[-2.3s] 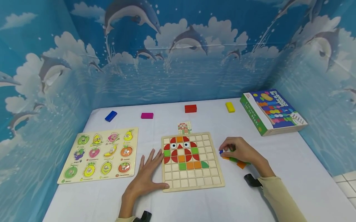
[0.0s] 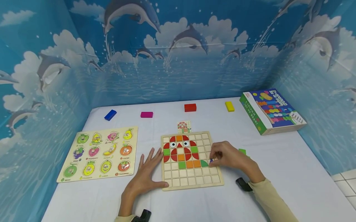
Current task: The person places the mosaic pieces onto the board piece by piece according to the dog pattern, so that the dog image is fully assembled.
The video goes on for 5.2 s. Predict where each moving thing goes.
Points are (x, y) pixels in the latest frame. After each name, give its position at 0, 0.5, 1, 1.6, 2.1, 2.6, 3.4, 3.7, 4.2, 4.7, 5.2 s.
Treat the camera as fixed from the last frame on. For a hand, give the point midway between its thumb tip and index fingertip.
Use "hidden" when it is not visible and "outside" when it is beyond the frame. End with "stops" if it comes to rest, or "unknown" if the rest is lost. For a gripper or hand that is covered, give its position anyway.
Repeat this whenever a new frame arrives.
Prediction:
green square mosaic tile: hidden hidden hidden (231, 152) (231, 153) (229, 153) (184, 172) stops
right hand: (215, 164) (215, 163) (227, 151) (237, 152) (235, 154) (234, 151) (188, 172) (187, 174) (187, 173) (219, 154) (229, 158)

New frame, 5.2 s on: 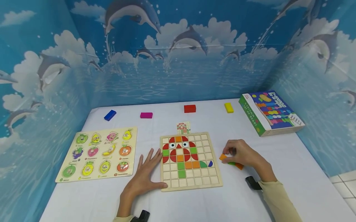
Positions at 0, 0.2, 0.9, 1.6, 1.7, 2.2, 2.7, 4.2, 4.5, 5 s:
orange square mosaic tile: (223, 158) (222, 158) (206, 161) (191, 173) stops
orange square mosaic tile: (240, 166) (240, 166) (240, 166) (240, 166) (240, 166) (240, 166) hidden (239, 163) (227, 164) (199, 172)
right hand: (228, 158) (228, 159) (213, 161) (196, 172) (195, 172) (194, 172) (219, 159) (245, 165) (234, 163) (206, 171)

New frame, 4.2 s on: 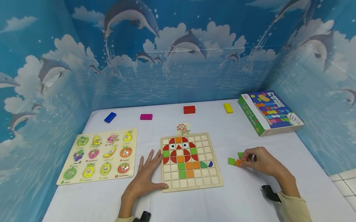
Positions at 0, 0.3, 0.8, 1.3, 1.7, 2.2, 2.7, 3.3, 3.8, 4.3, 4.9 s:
orange square mosaic tile: (239, 163) (227, 164) (200, 172) stops
green square mosaic tile: (231, 162) (231, 162) (231, 162) (231, 162) (231, 162) (231, 162) (231, 160) (215, 164) (205, 171) stops
right hand: (245, 164) (234, 162) (207, 171) (203, 172) (204, 168) (231, 156) (236, 162) (221, 163) (209, 170) (214, 162) (217, 163)

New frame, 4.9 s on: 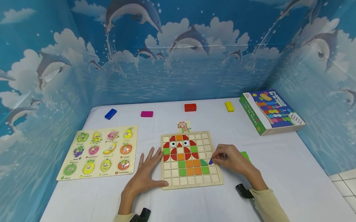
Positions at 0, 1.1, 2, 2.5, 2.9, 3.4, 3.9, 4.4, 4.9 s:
green square mosaic tile: (244, 154) (244, 154) (244, 154) (244, 154) (243, 154) (242, 154) (235, 154) (200, 164) (185, 178)
right hand: (218, 161) (216, 163) (235, 151) (246, 154) (247, 154) (247, 155) (240, 151) (206, 162) (190, 175)

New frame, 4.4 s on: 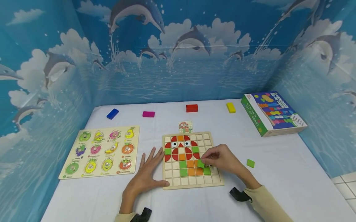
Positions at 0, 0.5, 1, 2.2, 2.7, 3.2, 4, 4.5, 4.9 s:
green square mosaic tile: (201, 164) (186, 178) (185, 181) stops
green square mosaic tile: (250, 163) (250, 163) (250, 163) (250, 163) (250, 163) (251, 162) (229, 161) (209, 174) (209, 176)
right hand: (207, 162) (191, 175) (189, 180) (236, 157) (249, 164) (254, 164) (232, 159) (213, 172) (212, 176)

